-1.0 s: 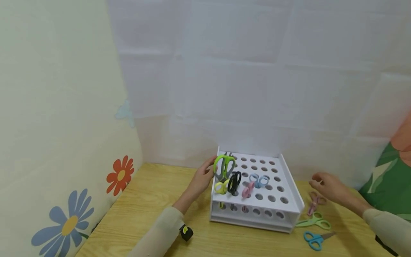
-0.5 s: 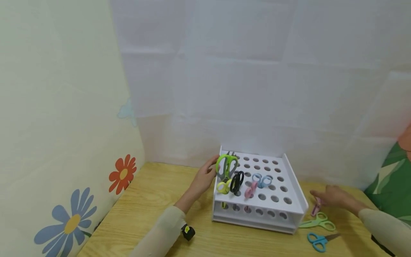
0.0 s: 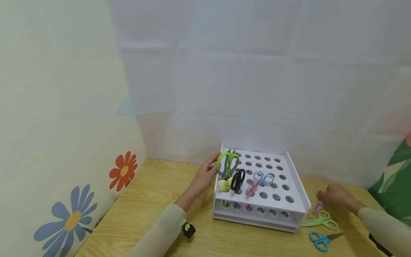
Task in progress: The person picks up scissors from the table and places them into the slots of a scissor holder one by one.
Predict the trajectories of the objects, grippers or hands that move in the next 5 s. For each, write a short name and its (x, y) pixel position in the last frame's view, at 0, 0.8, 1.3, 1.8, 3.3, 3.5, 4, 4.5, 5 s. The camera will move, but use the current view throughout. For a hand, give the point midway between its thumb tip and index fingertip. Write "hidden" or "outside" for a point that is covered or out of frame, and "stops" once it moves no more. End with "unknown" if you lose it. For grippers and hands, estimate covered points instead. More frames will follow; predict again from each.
pink scissors: (320, 204) (320, 205) (323, 204) hidden (326, 190) (325, 187) (302, 180) (285, 180) (279, 188)

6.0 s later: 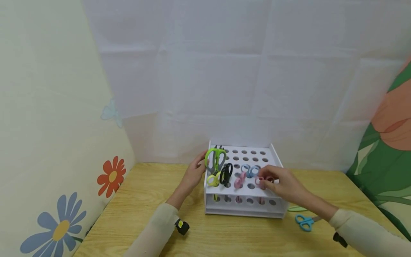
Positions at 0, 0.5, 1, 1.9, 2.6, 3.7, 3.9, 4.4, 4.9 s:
pale green scissors: (297, 208) (297, 208) (297, 208) (297, 208) (307, 207) (305, 192) (306, 189) (303, 176) (300, 166)

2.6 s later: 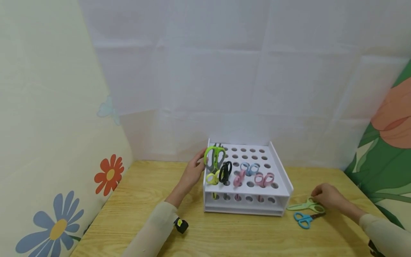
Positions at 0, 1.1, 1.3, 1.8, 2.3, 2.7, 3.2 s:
pale green scissors: (307, 206) (306, 190) (306, 188) (304, 175) (302, 164) (301, 158) hidden
right hand: (306, 197) (300, 180) (301, 177) (301, 162) (303, 148) (302, 139) unknown

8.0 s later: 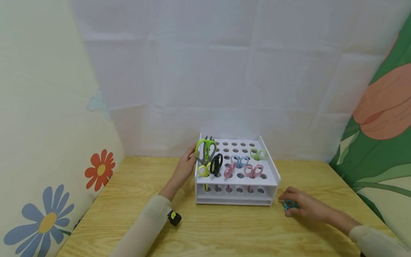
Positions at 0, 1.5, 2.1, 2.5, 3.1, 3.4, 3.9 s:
bright blue scissors: (291, 205) (305, 211) (301, 192) (292, 176) (263, 154) (256, 146) hidden
right hand: (275, 207) (283, 196) (284, 174) (282, 159) (262, 139) (257, 132) unknown

